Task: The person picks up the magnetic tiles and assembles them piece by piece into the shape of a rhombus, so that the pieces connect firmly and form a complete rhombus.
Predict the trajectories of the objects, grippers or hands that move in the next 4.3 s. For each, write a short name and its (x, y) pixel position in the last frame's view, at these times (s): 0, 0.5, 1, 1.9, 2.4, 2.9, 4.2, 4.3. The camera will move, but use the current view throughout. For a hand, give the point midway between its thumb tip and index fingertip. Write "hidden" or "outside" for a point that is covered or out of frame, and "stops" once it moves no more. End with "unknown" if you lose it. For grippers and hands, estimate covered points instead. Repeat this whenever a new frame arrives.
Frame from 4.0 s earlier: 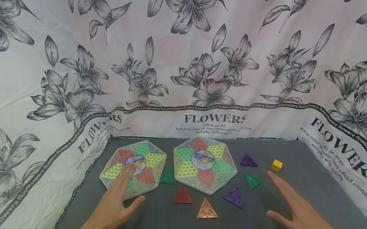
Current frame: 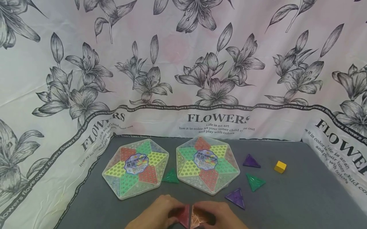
red triangular magnetic tile: (183, 216) (185, 218) (186, 217) (190, 218) (193, 217) (199, 220) stops
orange triangular magnetic tile: (196, 219) (195, 219) (194, 219) (196, 217) (198, 212) stops
left hand: (187, 215) (188, 215) (190, 216) (195, 214) (193, 215) (199, 220) (183, 202) (176, 195)
right hand: (198, 215) (198, 214) (197, 215) (201, 210) (209, 214) (206, 220) stops

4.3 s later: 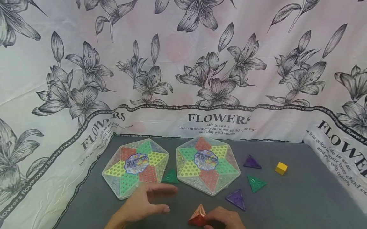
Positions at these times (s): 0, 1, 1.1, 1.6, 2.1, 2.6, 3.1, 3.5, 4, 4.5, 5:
green triangular magnetic tile: (171, 177) (171, 177) (171, 177) (172, 176) (174, 180) (178, 194) (182, 207) (184, 209) (187, 212) stops
left hand: (176, 195) (176, 173) (177, 173) (180, 176) (179, 177) (183, 191) (189, 203) (188, 205) (191, 208) (194, 211) (195, 213)

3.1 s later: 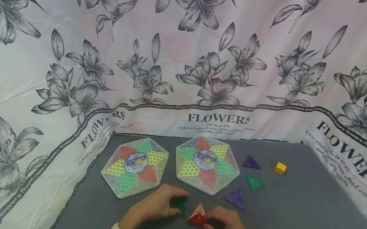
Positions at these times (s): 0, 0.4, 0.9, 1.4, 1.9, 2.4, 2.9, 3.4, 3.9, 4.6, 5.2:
red triangular magnetic tile: (197, 220) (197, 219) (197, 220) (197, 221) (197, 221) (198, 221) (197, 222) (198, 221) (198, 221) (199, 220) (193, 212)
green triangular magnetic tile: (182, 206) (183, 209) (186, 211) (188, 211) (189, 212) (189, 213) (188, 213) (188, 212) (189, 210) (193, 211) (191, 204)
left hand: (188, 203) (188, 205) (190, 208) (193, 210) (194, 213) (195, 213) (195, 214) (190, 208) (195, 211) (202, 216) (197, 205)
right hand: (205, 221) (205, 221) (204, 221) (205, 221) (205, 221) (205, 220) (205, 221) (205, 220) (206, 220) (205, 220) (196, 214)

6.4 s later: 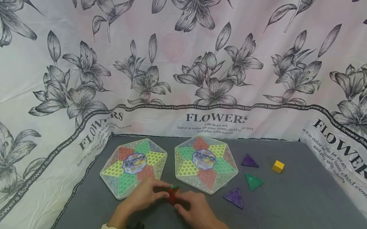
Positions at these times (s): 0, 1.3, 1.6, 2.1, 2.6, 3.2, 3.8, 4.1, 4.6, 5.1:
purple triangular magnetic tile: (235, 198) (235, 198) (235, 198) (236, 196) (238, 200) (225, 210) (216, 216) stops
green triangular magnetic tile: (252, 181) (252, 181) (252, 181) (252, 182) (253, 182) (250, 191) (236, 208) (233, 211) (227, 214) (227, 213)
left hand: (175, 190) (217, 190) (234, 192) (246, 194) (245, 201) (234, 210) (220, 214) (216, 210) stops
right hand: (176, 199) (243, 185) (249, 181) (252, 179) (250, 180) (247, 189) (234, 207) (234, 208) (229, 210) (229, 210)

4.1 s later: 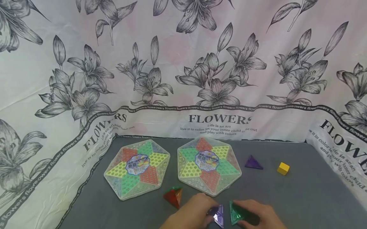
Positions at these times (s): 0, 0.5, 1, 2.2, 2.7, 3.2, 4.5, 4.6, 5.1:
purple triangular magnetic tile: (218, 216) (220, 216) (220, 217) (221, 215) (225, 209) stops
green triangular magnetic tile: (236, 214) (230, 216) (230, 216) (226, 224) (225, 220) stops
left hand: (219, 213) (219, 214) (220, 214) (220, 212) (225, 216) stops
right hand: (237, 211) (232, 213) (232, 212) (231, 220) (230, 221) (230, 222) (255, 166) (255, 163) (250, 157)

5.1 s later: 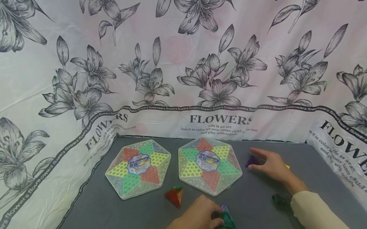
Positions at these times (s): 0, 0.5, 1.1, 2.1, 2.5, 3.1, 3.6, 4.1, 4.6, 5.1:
purple triangular magnetic tile: (252, 162) (253, 164) (246, 195) (237, 214) (234, 214) (234, 213) (234, 212) (231, 210) (229, 210) (226, 206)
right hand: (251, 157) (252, 160) (245, 192) (236, 211) (233, 212) (238, 211) (238, 209) (232, 209) (229, 213) (234, 211)

